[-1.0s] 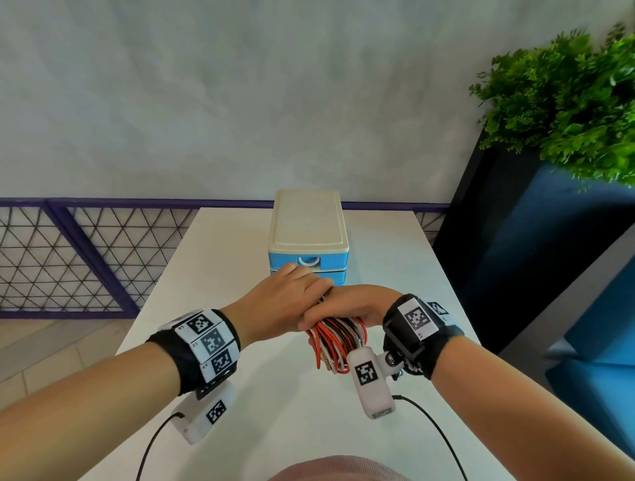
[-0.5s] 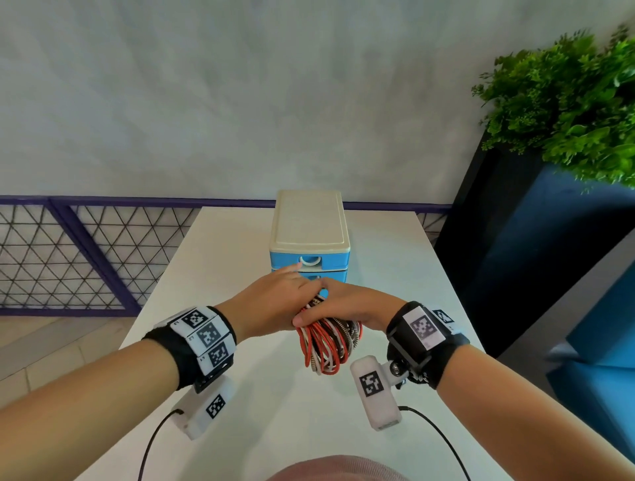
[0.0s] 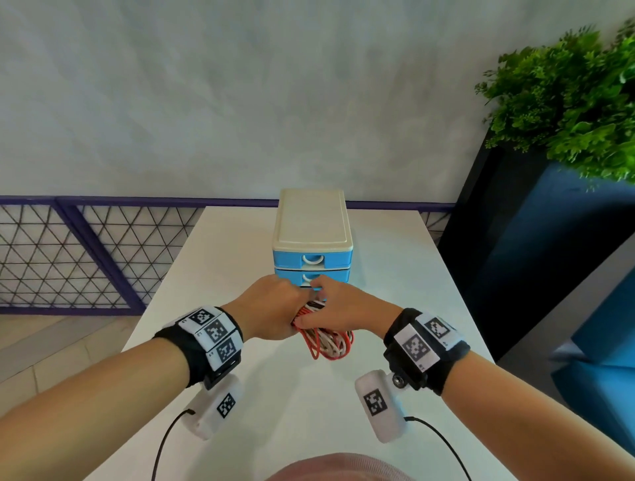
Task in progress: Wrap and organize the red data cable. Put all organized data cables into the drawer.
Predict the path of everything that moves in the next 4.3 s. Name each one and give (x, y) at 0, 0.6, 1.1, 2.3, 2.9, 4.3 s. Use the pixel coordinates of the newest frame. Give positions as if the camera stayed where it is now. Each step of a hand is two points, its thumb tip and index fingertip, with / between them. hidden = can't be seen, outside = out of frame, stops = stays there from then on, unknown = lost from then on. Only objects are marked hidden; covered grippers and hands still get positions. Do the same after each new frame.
bundle of red, white and black data cables: (325, 335) (311, 307) (314, 289) (333, 228) (308, 275) (288, 258)
blue plastic drawer with white handle: (313, 261) (313, 261) (313, 261) (312, 285) (286, 292) (286, 292)
left hand: (307, 319)/(312, 303) (295, 319)/(304, 314) (321, 278)/(313, 266) (288, 288)/(292, 242) (292, 297)/(294, 244) (293, 278)/(294, 250)
right hand: (294, 324)/(305, 294) (314, 327)/(313, 282) (331, 293)/(324, 279) (356, 244)/(358, 235) (340, 285)/(342, 268) (313, 287)/(332, 273)

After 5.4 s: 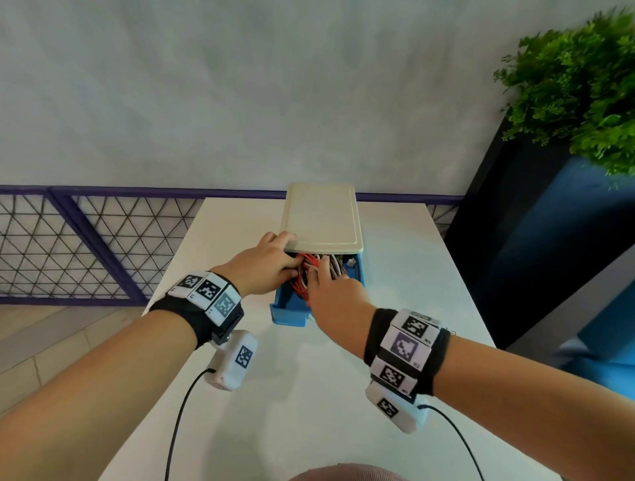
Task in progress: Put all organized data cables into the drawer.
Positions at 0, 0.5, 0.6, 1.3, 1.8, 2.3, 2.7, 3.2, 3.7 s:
bundle of red, white and black data cables: (314, 270) (313, 265) (310, 265) (314, 267) (313, 259) (324, 256) stops
blue plastic drawer with white handle: (300, 311) (300, 311) (300, 311) (322, 305) (319, 301) (319, 287) (320, 268) stops
left hand: (295, 273)/(299, 268) (295, 287)/(302, 260) (302, 294)/(299, 250) (298, 321)/(300, 240) (299, 318)/(303, 239) (299, 299)/(296, 252) (301, 275)/(298, 242) stops
right hand: (313, 297)/(306, 260) (322, 293)/(313, 261) (324, 286)/(320, 267) (315, 284)/(312, 286) (295, 285)/(298, 284) (323, 248)/(324, 243) (345, 240)/(329, 239) (352, 260)/(339, 234) (341, 253)/(338, 232)

